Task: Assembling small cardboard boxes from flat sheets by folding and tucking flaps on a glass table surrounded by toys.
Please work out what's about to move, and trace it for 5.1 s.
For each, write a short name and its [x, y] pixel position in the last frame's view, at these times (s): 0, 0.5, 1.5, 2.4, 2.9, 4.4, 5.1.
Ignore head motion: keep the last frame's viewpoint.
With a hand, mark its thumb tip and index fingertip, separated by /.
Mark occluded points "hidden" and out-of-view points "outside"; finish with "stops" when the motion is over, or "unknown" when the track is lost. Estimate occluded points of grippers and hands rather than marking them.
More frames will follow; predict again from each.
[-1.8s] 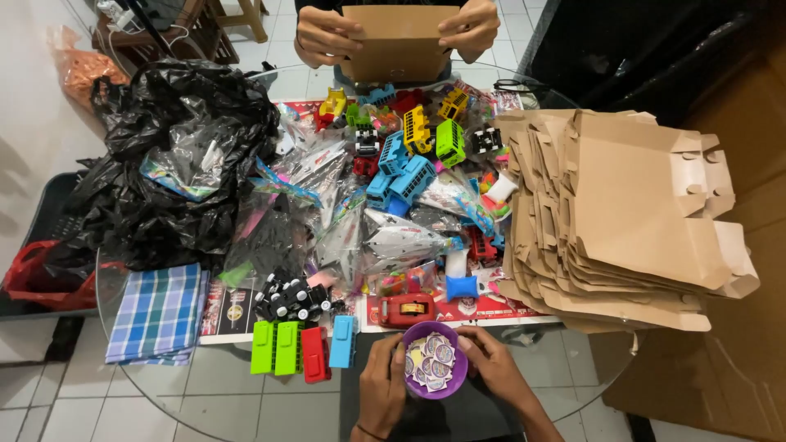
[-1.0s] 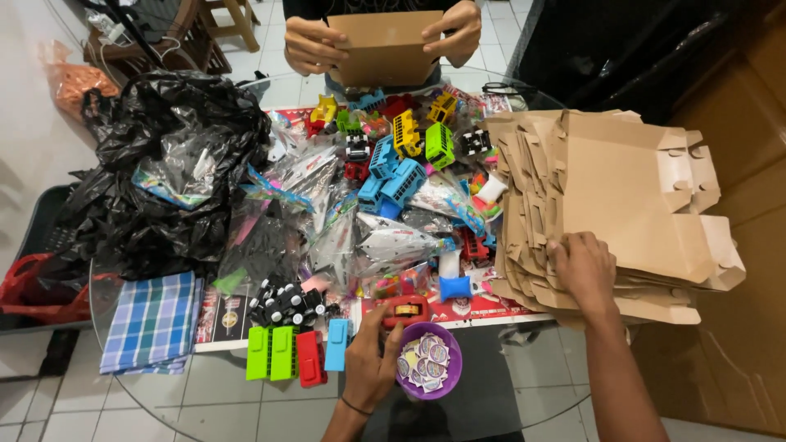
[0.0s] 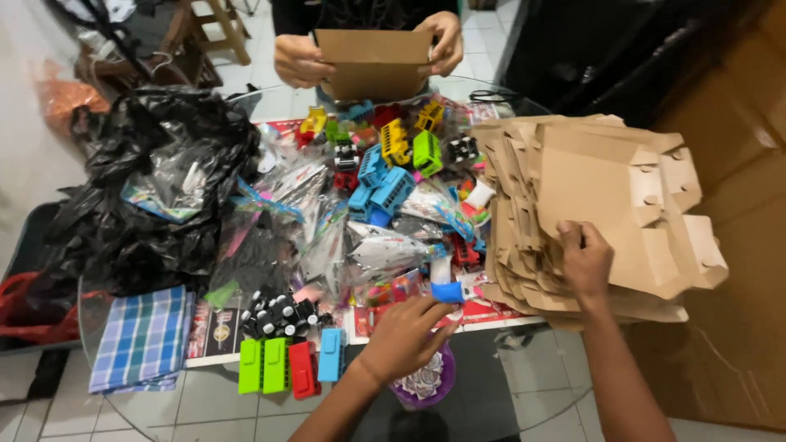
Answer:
brown cardboard box blank: [610, 206] [612, 207] [610, 199] [564, 218] [532, 254] [439, 271] [426, 269]
left hand: [457, 326]/[458, 309] [539, 274]/[542, 257] [560, 265]/[534, 260] [537, 205]/[526, 193] [479, 229]/[480, 209] [360, 247]/[363, 269] [348, 264]/[354, 262]
right hand: [560, 222]/[560, 232] [592, 223]/[575, 229] [656, 215]/[633, 222] [520, 273]/[521, 261] [629, 244]/[611, 247] [526, 241]/[512, 276] [517, 232]/[489, 233]

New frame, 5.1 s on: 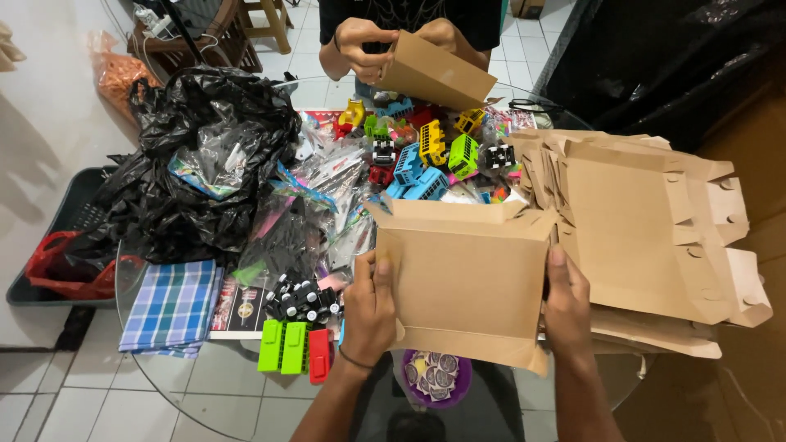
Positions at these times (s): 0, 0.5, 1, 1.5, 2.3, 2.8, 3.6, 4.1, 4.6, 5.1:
brown cardboard box blank: [462, 276] [472, 273] [471, 271] [471, 266] [475, 264] [472, 263] [477, 267] [466, 257] [459, 238] [461, 238]
left hand: [382, 263]/[386, 262] [398, 271]/[392, 243] [406, 284]/[392, 263] [406, 280]/[393, 256] [407, 283]/[401, 261] [426, 306]/[400, 248] [423, 366]/[431, 306] [409, 306]/[383, 301] [397, 278]/[377, 288] [417, 298]/[385, 284]
right hand: [556, 249]/[525, 248] [548, 267]/[545, 257] [552, 266]/[547, 260] [563, 270]/[556, 245] [564, 272]/[549, 265] [559, 258]/[562, 241] [561, 275]/[562, 268] [574, 314]/[545, 264] [517, 307]/[516, 301] [526, 313]/[526, 309]

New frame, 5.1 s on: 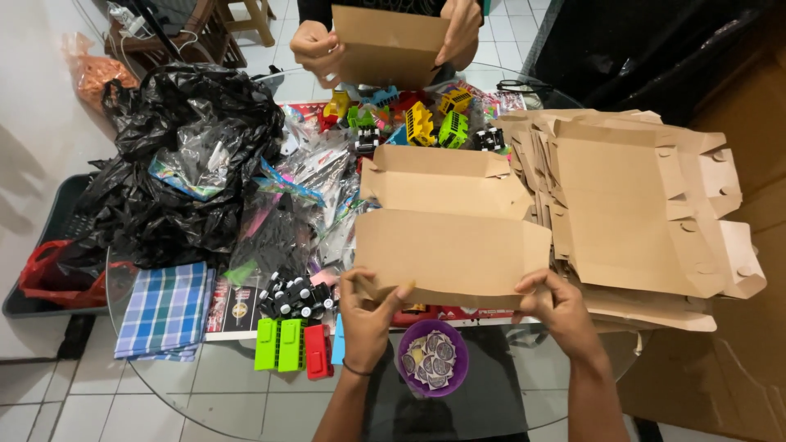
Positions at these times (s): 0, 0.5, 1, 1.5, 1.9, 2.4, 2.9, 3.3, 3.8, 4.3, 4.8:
brown cardboard box blank: [450, 226] [439, 220] [441, 218] [444, 219] [441, 225] [443, 221] [427, 216] [444, 220] [448, 229] [448, 245] [451, 256]
left hand: [407, 290]/[375, 277] [395, 281]/[360, 279] [397, 277]/[355, 266] [428, 289]/[425, 275] [441, 286]/[445, 323] [447, 283]/[452, 316] [407, 279]/[428, 310] [374, 282]/[385, 295] [371, 269]/[385, 263] [388, 273]/[380, 265] [384, 254]/[386, 246]
right hand: [519, 299]/[519, 294] [512, 305]/[523, 297] [519, 284]/[538, 284] [498, 284]/[494, 310] [478, 289]/[474, 319] [491, 286]/[476, 294] [517, 273]/[493, 286] [536, 280]/[520, 293] [549, 268]/[533, 261] [519, 287]/[524, 273] [528, 251]/[510, 245]

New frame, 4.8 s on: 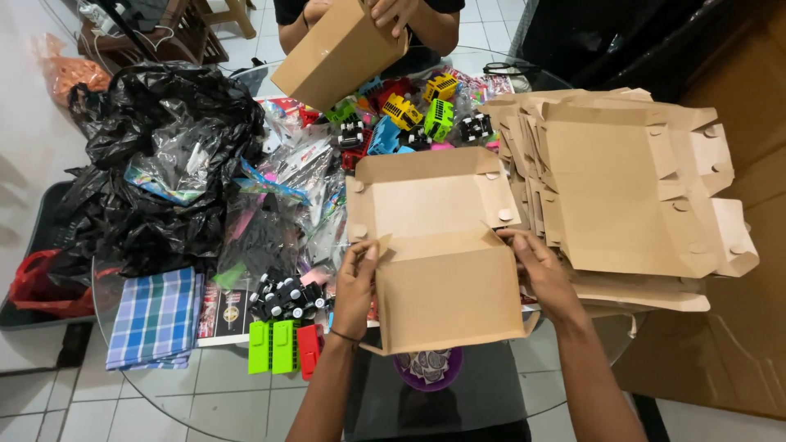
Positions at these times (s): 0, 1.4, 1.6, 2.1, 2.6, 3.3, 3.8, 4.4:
brown cardboard box blank: [438, 248] [444, 236] [444, 231] [438, 228] [439, 227] [438, 224] [450, 224] [457, 223]
left hand: [371, 250]/[374, 242] [398, 225]/[385, 190] [392, 215]/[383, 181] [368, 187]/[374, 177] [393, 199]/[348, 150] [360, 215]/[373, 151] [378, 162]/[384, 155] [419, 238]/[352, 141]
right hand: [516, 240]/[498, 234] [491, 223]/[508, 179] [496, 217]/[509, 174] [508, 186]/[524, 166] [500, 186]/[523, 145] [502, 208]/[527, 132] [540, 152]/[540, 133] [494, 166]/[536, 126]

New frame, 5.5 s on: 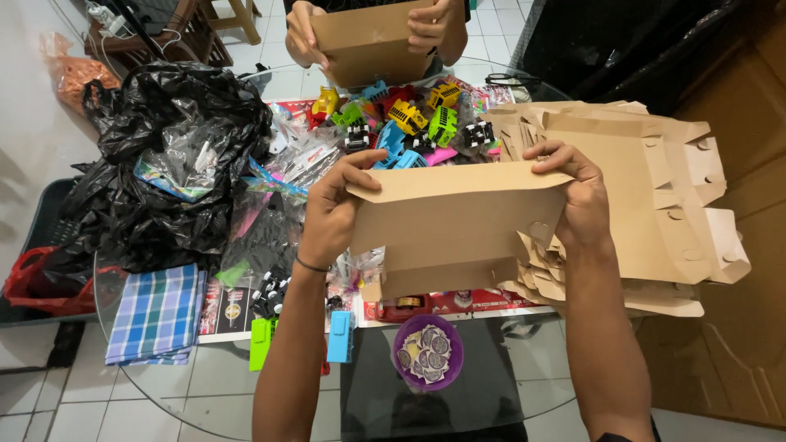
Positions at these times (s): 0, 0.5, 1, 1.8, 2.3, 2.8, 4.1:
brown cardboard box blank: [454, 227] [452, 218] [454, 212] [451, 197] [434, 202] [427, 201] [420, 193]
left hand: [359, 191]/[377, 193] [373, 191]/[335, 137] [405, 256]/[398, 208] [398, 223]/[379, 188] [393, 309]/[400, 270] [389, 283]/[374, 285] [364, 218]/[360, 225]
right hand: [542, 175]/[542, 171] [543, 163]/[540, 155] [546, 151]/[554, 139] [493, 222]/[492, 217] [494, 229]/[490, 216] [509, 291]/[496, 228] [492, 208]/[503, 217]

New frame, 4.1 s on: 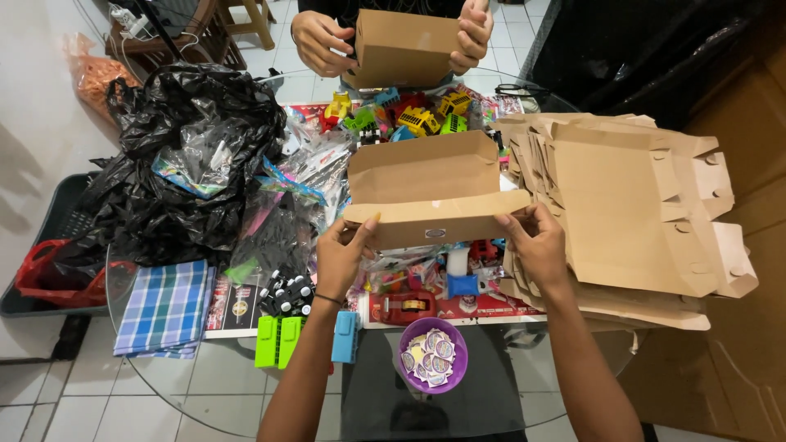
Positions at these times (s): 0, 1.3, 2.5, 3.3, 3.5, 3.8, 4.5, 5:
brown cardboard box blank: [430, 196] [432, 216] [437, 217] [437, 213] stops
left hand: [375, 219]/[370, 226] [362, 256]/[372, 252] [379, 283]/[378, 267] [382, 286]/[374, 271] [384, 284]/[378, 268] [385, 286]/[381, 271] [382, 284]/[381, 270] [384, 284]/[379, 290]
right hand: [500, 214]/[511, 223] [519, 244]/[508, 238] [512, 258]/[506, 241] [514, 268]/[505, 248] [520, 268]/[512, 251] [520, 269]/[520, 255] [517, 269]/[507, 259] [523, 270]/[514, 262]

